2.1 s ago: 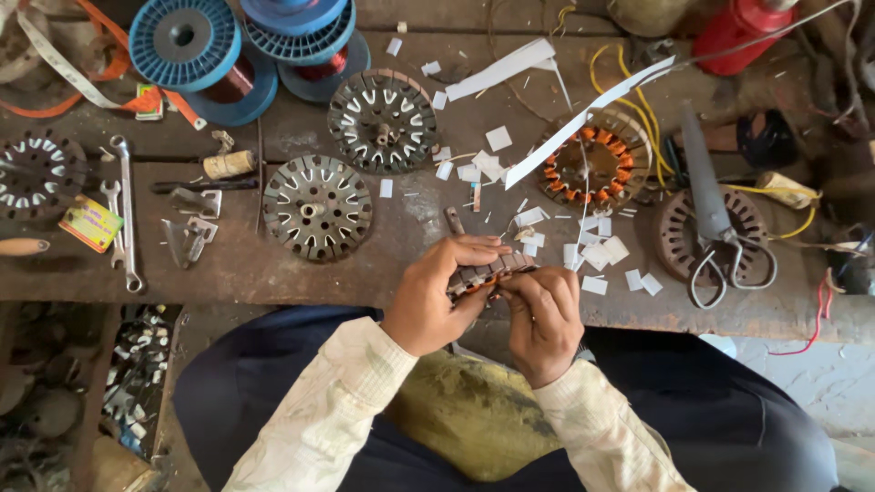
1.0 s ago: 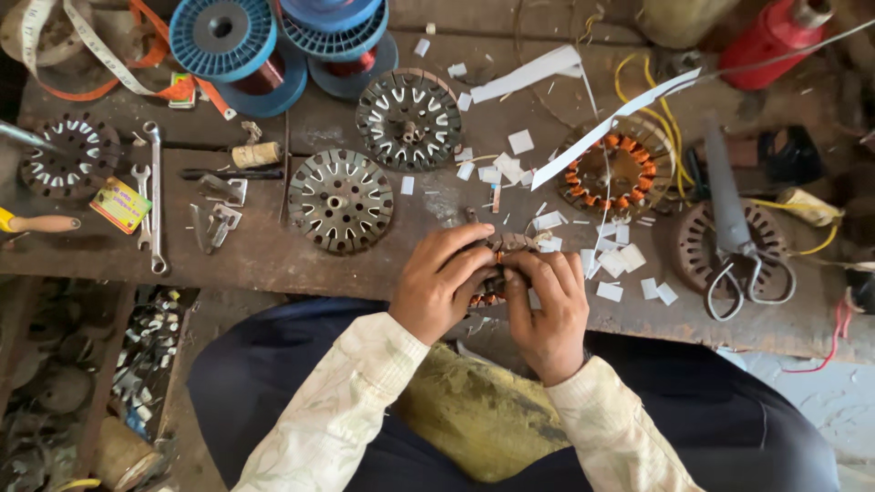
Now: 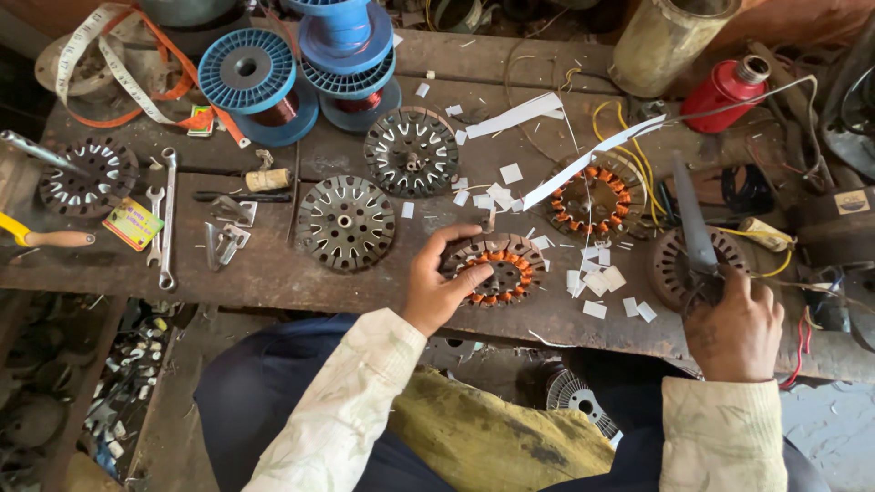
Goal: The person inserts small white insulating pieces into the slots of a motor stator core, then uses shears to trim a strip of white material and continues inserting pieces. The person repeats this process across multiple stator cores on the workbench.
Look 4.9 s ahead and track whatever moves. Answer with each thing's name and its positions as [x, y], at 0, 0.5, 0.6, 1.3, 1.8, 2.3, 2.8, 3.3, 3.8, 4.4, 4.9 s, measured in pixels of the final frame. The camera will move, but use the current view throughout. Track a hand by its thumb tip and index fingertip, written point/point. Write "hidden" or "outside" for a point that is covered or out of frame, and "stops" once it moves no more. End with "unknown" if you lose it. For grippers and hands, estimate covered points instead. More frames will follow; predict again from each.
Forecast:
large metal shears: [701, 260] [703, 269] [715, 287] [564, 336] [525, 328] [531, 329] [532, 317] [717, 290] [705, 254] [702, 244] [700, 237]
small white insulation piece: hidden hidden hidden hidden hidden hidden [504, 212] [498, 222] [490, 216] [487, 234] [540, 290]
left hand: [488, 269]/[476, 233] [477, 210]/[464, 182] [497, 206]/[483, 176] [518, 210]/[513, 195] [497, 216]/[494, 205] [495, 218]/[493, 208] [498, 219]/[495, 211] [496, 231]/[482, 199] [482, 229]/[478, 212] [477, 241]/[477, 228] [526, 293]/[526, 282]
right hand: [706, 300]/[728, 272] [697, 305]/[752, 260] [723, 315]/[768, 272] [573, 389]/[544, 323] [514, 372]/[512, 308] [516, 376]/[518, 309] [515, 367]/[520, 307] [668, 319]/[719, 297] [699, 293]/[725, 255] [706, 287]/[730, 244] [551, 306]/[558, 286]

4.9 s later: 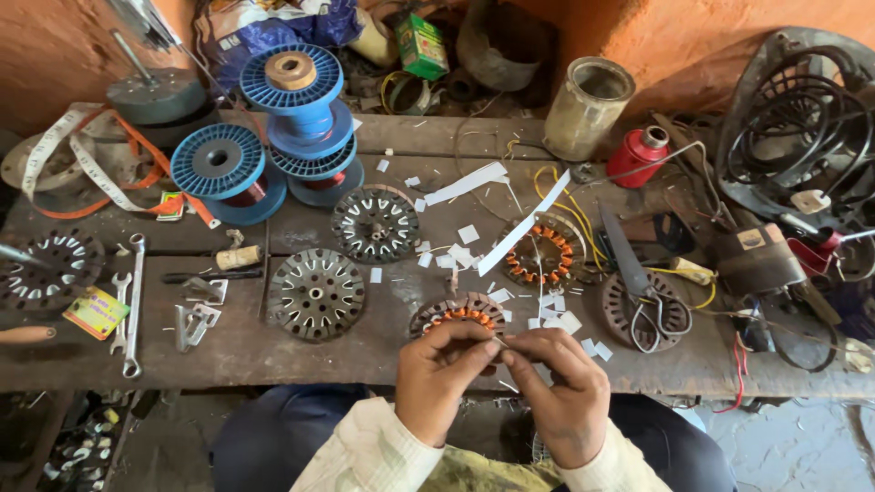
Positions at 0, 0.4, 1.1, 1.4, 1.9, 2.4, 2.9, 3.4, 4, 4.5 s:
small white insulation piece: [499, 343] [494, 367] [476, 384] [483, 384] [509, 377] [503, 371] [507, 388] [497, 386] [513, 358] [525, 345]
left hand: [487, 348]/[487, 337] [484, 370]/[487, 361] [470, 379]/[463, 376] [476, 381]/[471, 377] [492, 382]/[486, 360] [495, 376]/[486, 347] [498, 387]/[499, 382] [486, 379]/[482, 377] [456, 340]/[449, 328] [454, 326]/[449, 297]
right hand: [511, 358]/[514, 338] [496, 373]/[505, 363] [487, 388]/[488, 378] [498, 380]/[496, 376] [523, 384]/[525, 375] [518, 380]/[514, 365] [517, 398]/[517, 383] [507, 396]/[509, 383] [517, 364]/[524, 354] [530, 350]/[536, 340]

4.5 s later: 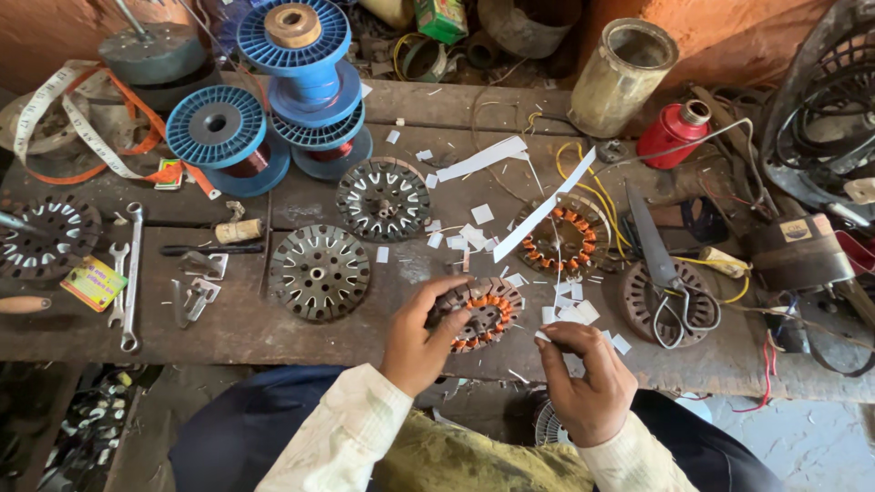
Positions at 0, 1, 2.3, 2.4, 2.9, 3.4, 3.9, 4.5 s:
copper-wound stator with shaft: [476, 313] [500, 334] [502, 332] [502, 333] [511, 336] [514, 335] [507, 332] [489, 320]
small white insulation piece: [541, 336] [509, 342] [510, 343] [513, 342] [517, 346] [517, 345] [515, 341] [492, 325]
left hand: [465, 312]/[461, 281] [498, 349]/[500, 316] [500, 349]/[501, 315] [501, 352]/[503, 317] [506, 354]/[512, 317] [508, 355]/[514, 317] [506, 350]/[514, 314] [491, 338]/[487, 303]
right hand: [546, 341]/[554, 331] [521, 354]/[519, 345] [520, 354]/[523, 344] [521, 355]/[524, 344] [527, 356]/[527, 342] [527, 357]/[528, 343] [531, 356]/[521, 339] [508, 339]/[520, 299]

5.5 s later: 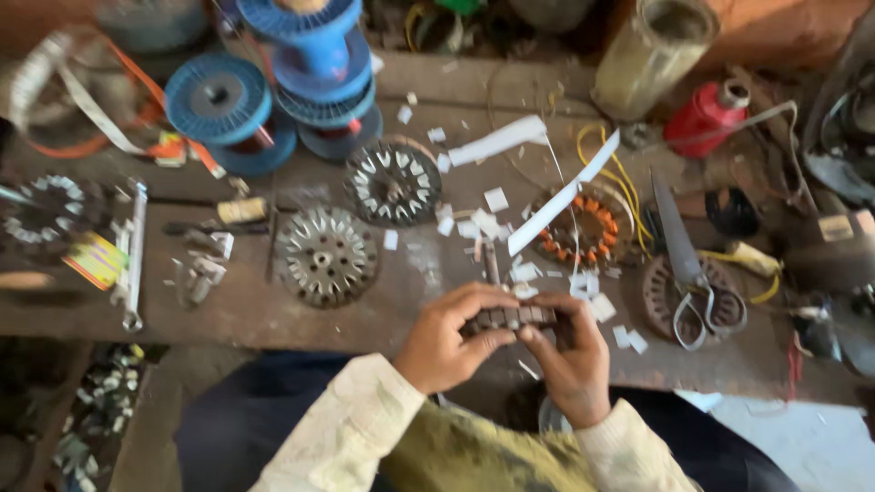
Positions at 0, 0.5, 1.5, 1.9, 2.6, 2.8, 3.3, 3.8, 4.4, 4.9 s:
copper-wound stator with shaft: [509, 318] [509, 319] [511, 327] [523, 342] [522, 344] [512, 330] [502, 328] [490, 329] [492, 345] [480, 354]
left hand: [511, 334]/[511, 305] [508, 339]/[511, 305] [516, 350]/[512, 306] [536, 393]/[513, 331] [522, 389]/[514, 329] [509, 364]/[501, 314] [489, 345]/[496, 311] [468, 328]/[466, 283] [481, 355]/[478, 344] [465, 365]/[464, 364]
right hand: [523, 332]/[539, 304] [523, 331]/[537, 304] [532, 343]/[534, 336] [559, 353]/[551, 349] [554, 356]/[550, 343] [536, 357]/[538, 341] [540, 336]/[544, 321] [497, 358]/[508, 317] [476, 375]/[517, 346] [459, 390]/[496, 360]

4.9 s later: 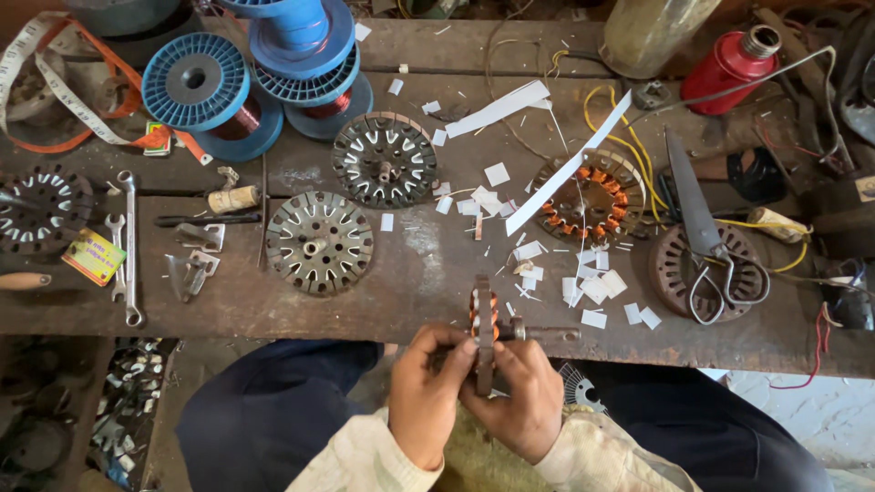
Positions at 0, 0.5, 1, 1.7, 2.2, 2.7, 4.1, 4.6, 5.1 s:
copper-wound stator with shaft: [484, 336] [463, 339] [459, 343] [454, 336] [465, 337] [490, 309] [489, 297] [490, 311] [483, 316]
small white insulation piece: hidden hidden hidden hidden [442, 339] [468, 304] [478, 271] [488, 286] [502, 259]
left hand: [469, 348]/[468, 347] [433, 353]/[444, 361] [420, 351]/[434, 358] [416, 345]/[433, 349] [431, 341]/[442, 345] [456, 306]/[461, 302] [475, 272]/[466, 266] [485, 288]/[471, 279] [503, 324]/[474, 302]
right hand: [464, 373]/[500, 343] [438, 388]/[459, 362] [452, 395]/[445, 367] [444, 385]/[460, 357] [450, 384]/[481, 354] [460, 395]/[490, 333] [510, 317]/[505, 305] [496, 299]/[496, 281] [513, 263]/[515, 261]

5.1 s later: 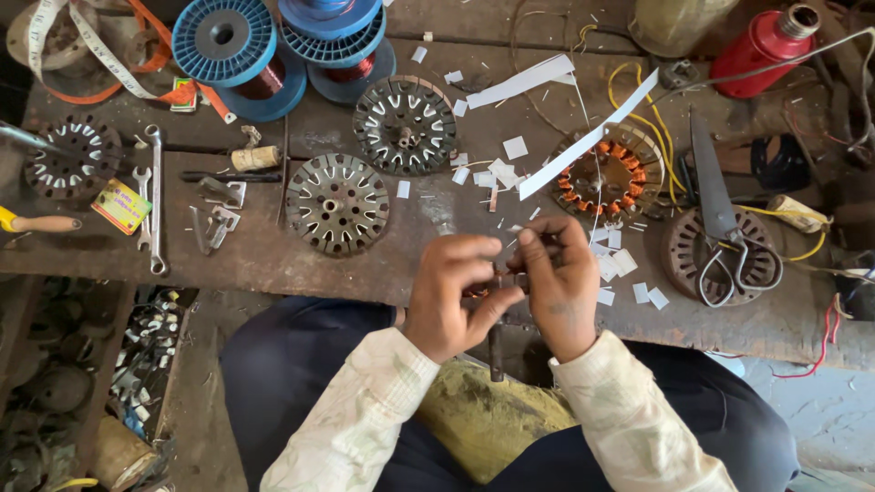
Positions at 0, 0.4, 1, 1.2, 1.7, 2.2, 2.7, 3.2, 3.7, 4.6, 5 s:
small white insulation piece: [517, 230] [524, 226] [519, 225] [552, 224] [565, 257] [548, 278] [517, 302] [507, 293] stops
left hand: [514, 290]/[487, 266] [490, 297]/[489, 293] [476, 295]/[488, 287] [478, 284]/[482, 278] [485, 281]/[477, 270] [484, 296]/[485, 293] stops
right hand: [528, 235]/[529, 232] [531, 232]/[537, 233] [527, 232]/[531, 231] [564, 231]/[564, 225] [574, 266]/[579, 251] [553, 282]/[556, 271] [530, 306]/[529, 299] [526, 300]/[519, 292] [528, 304]/[519, 296] [520, 301]/[519, 297] [520, 301]/[518, 299]

